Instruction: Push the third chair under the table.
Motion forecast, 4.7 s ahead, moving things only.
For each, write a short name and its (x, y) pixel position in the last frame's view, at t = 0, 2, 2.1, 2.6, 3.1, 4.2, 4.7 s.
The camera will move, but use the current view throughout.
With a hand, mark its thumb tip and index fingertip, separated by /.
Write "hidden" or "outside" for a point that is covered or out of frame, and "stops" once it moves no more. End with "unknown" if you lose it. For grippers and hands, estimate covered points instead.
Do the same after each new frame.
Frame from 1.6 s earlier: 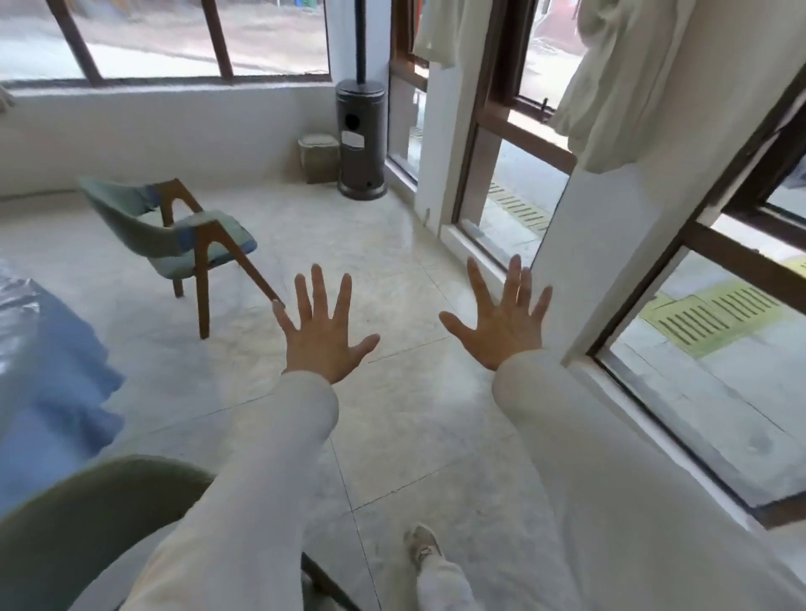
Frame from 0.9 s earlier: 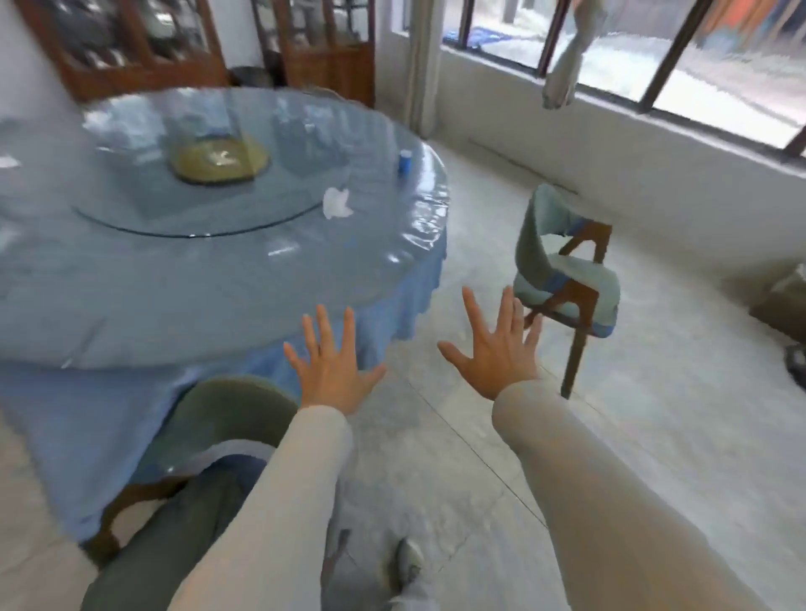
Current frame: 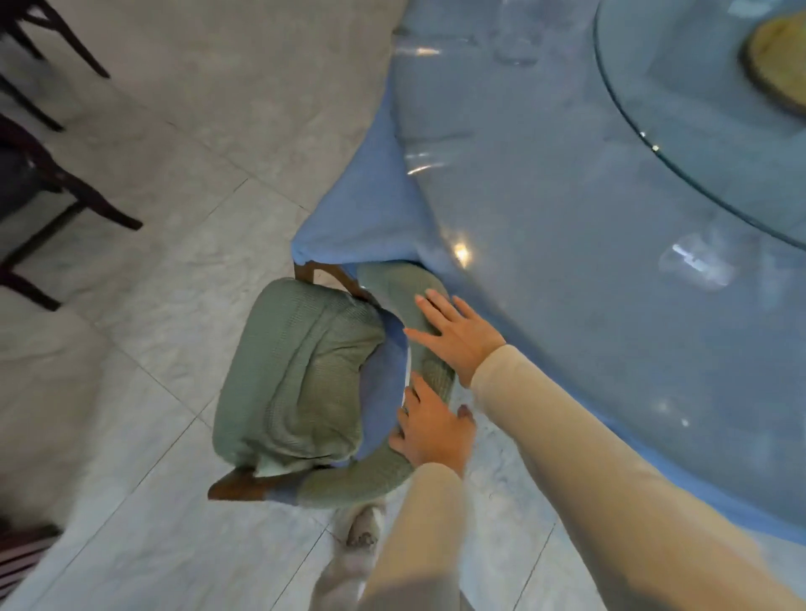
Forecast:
green armchair with wrinkled seat cover: (334, 384) (164, 583) (148, 603) (127, 550) (125, 490) (284, 303) (321, 233)
left hand: (465, 404)/(408, 372) outside outside outside (11, 522)/(48, 521) (205, 310)/(222, 311) (254, 241)/(270, 246)
right hand: (452, 353)/(407, 321) outside outside outside (41, 586)/(47, 589) (215, 344)/(221, 345) (273, 272)/(277, 273)

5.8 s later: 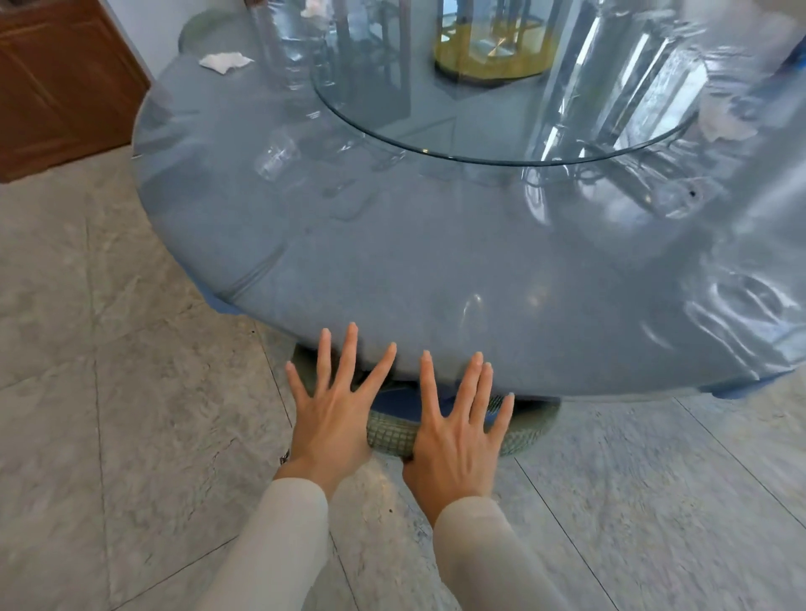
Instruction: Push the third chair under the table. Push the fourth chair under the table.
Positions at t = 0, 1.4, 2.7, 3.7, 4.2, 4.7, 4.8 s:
green armchair with wrinkled seat cover: (409, 409) (493, 418) stops

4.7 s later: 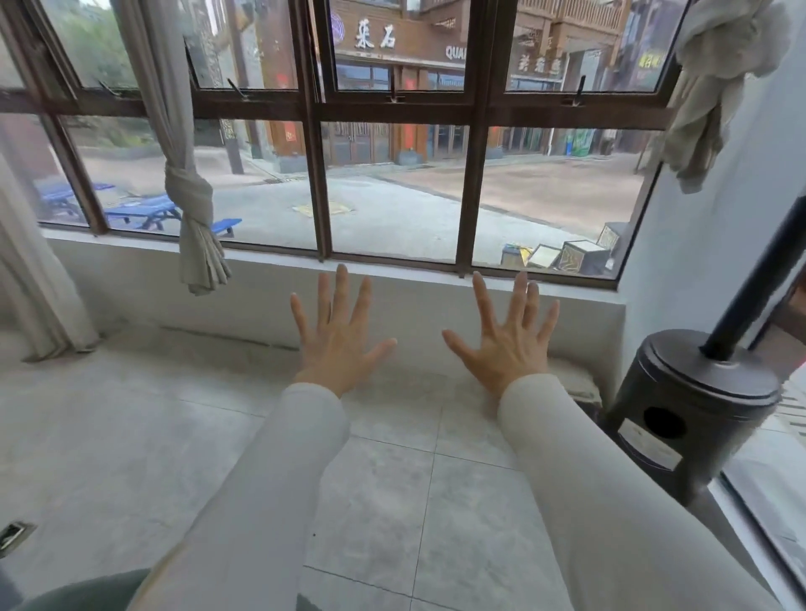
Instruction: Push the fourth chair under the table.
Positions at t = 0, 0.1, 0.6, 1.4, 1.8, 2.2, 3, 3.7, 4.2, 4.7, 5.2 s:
green armchair with smooth seat cover: (88, 595) (88, 595) (88, 595) (88, 595) (88, 595) outside outside (215, 580) (343, 553) (374, 559) (332, 608)
left hand: (393, 336)/(362, 275) (388, 313)/(360, 263) (271, 279)/(233, 252) outside (113, 601)/outside (123, 576)/outside (169, 567)/(133, 600) (304, 578)/(286, 571) (420, 562)/(405, 566) (401, 542)/(405, 558) outside
right hand: (446, 328)/(483, 274) (435, 302)/(465, 255) (306, 258)/(315, 227) outside (61, 569)/outside outside (29, 600)/(37, 608) (250, 498)/(240, 500) (406, 551)/(408, 550) (369, 516)/(351, 521) (361, 570)/(345, 562)

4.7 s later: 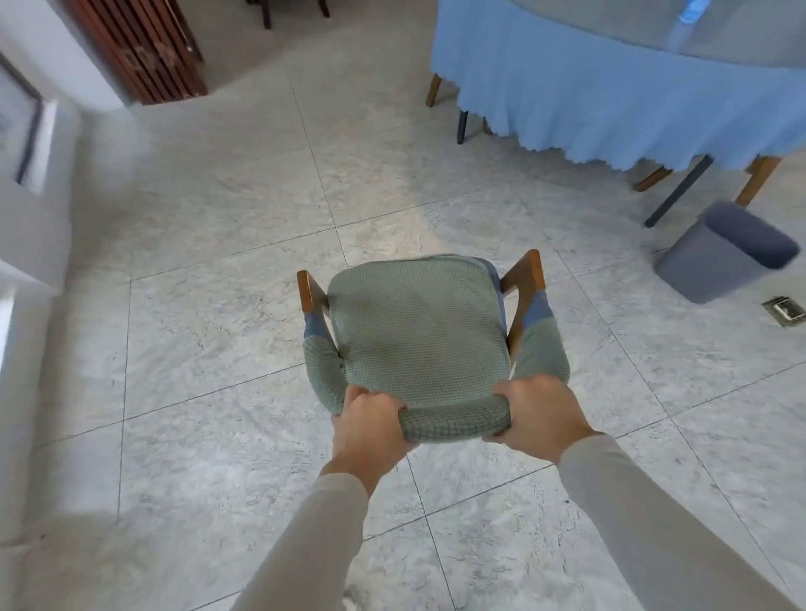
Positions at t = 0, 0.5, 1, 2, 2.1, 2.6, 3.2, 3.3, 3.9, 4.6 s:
green armchair with smooth seat cover: (426, 346) (440, 299) (451, 243) (473, 137) (476, 127) (504, 89) (527, 51) (530, 48) (538, 46) (509, 24)
left hand: (420, 432)/(405, 422) (392, 361)/(384, 346) (394, 284)/(396, 273) (422, 151)/(425, 148) (425, 139)/(429, 137) (459, 98)/(457, 98) (497, 61)/(520, 6) (502, 58)/outside (516, 49)/outside outside
right hand: (482, 430)/(501, 410) (445, 369)/(469, 365) (439, 296)/(462, 295) (454, 162)/(473, 167) (456, 151)/(474, 155) (485, 106)/(502, 113) (516, 68)/(567, 16) (522, 63)/(574, 11) (541, 51)/(589, 4) outside

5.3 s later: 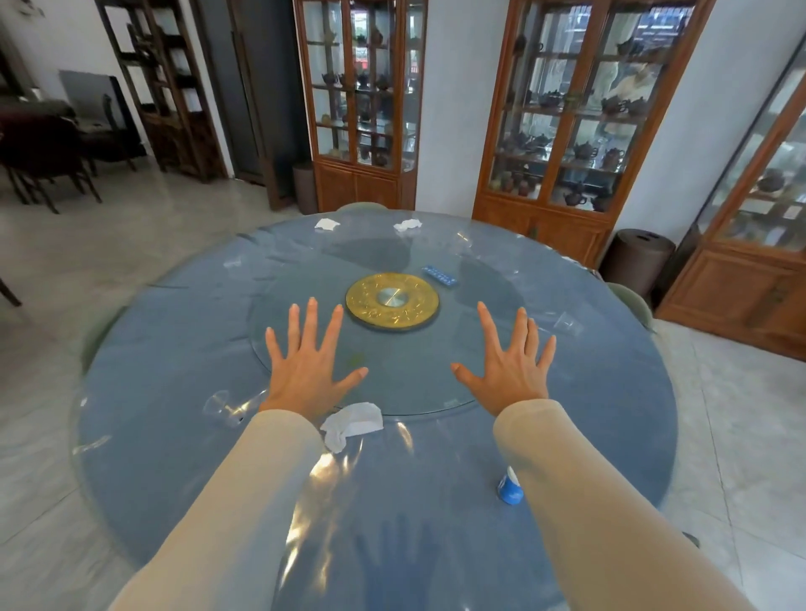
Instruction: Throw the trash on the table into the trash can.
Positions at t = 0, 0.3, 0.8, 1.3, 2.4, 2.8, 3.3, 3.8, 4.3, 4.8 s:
crumpled white tissue: (353, 423) (353, 423) (353, 423) (336, 434) (181, 471) (105, 477) (133, 434) (112, 386) (43, 324) (39, 279)
clear plastic cup with dark residue: (227, 408) (227, 408) (227, 408) (227, 408) (227, 408) (227, 408) (222, 407) (185, 351) (109, 293) (90, 258)
left hand: (365, 365)/(333, 305) (360, 341)/(330, 290) (305, 418)/(282, 388) (308, 491)/(285, 469) (172, 474)/(171, 456) (102, 470)/(103, 459) (132, 420)/(135, 414) (112, 376)/(116, 369) (44, 318)/(46, 310) (34, 271)/(36, 268)
right hand: (454, 358)/(487, 303) (433, 338)/(460, 289) (382, 383)/(389, 346) (338, 438)/(345, 422) (195, 451)/(197, 448) (189, 443)/(196, 434) (213, 421)/(234, 394) (165, 354)/(193, 345) (87, 301)/(124, 293) (73, 261)/(110, 259)

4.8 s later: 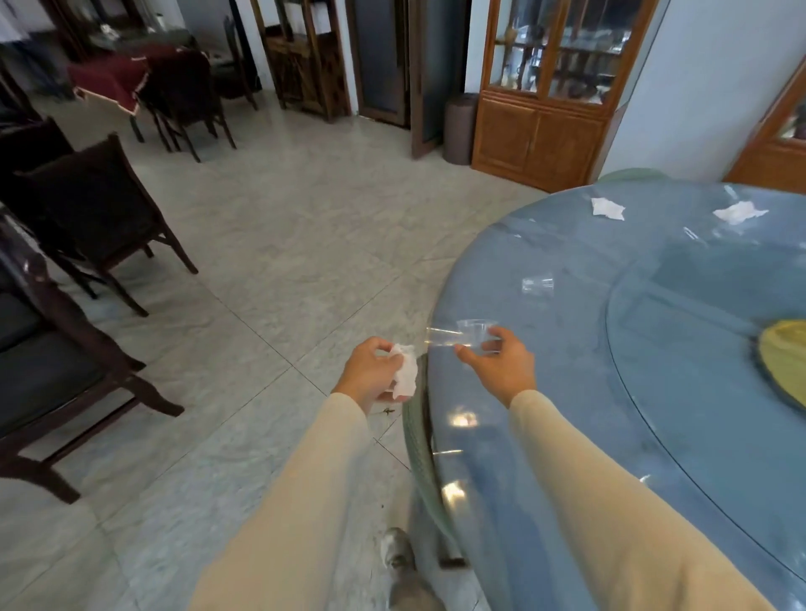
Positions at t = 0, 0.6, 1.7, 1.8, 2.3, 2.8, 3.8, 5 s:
crumpled white tissue: (403, 370) (387, 249) (502, 202) (513, 203) (524, 217) (537, 218) (539, 217) (563, 172)
clear plastic cup with dark residue: (476, 338) (447, 237) (534, 227) (542, 232) (538, 227) (538, 227) (538, 227) hidden
clear plastic cup: (538, 286) (538, 286) (538, 286) (538, 286) (538, 286) (540, 282) (538, 250) hidden
left hand: (400, 360)/(399, 353) (388, 256)/(388, 249) (508, 211)/(508, 208) (519, 211)/(519, 208) (531, 225)/(533, 221) (543, 224)/(545, 222) (544, 224)/(546, 221) (566, 178)/(569, 179)
right hand: (456, 346)/(485, 330) (430, 241)/(458, 240) (521, 237)/(543, 248) (530, 242)/(552, 253) (520, 255)/(549, 267) (545, 266)/(555, 287) (521, 240)/(551, 251) (597, 210)/(614, 212)

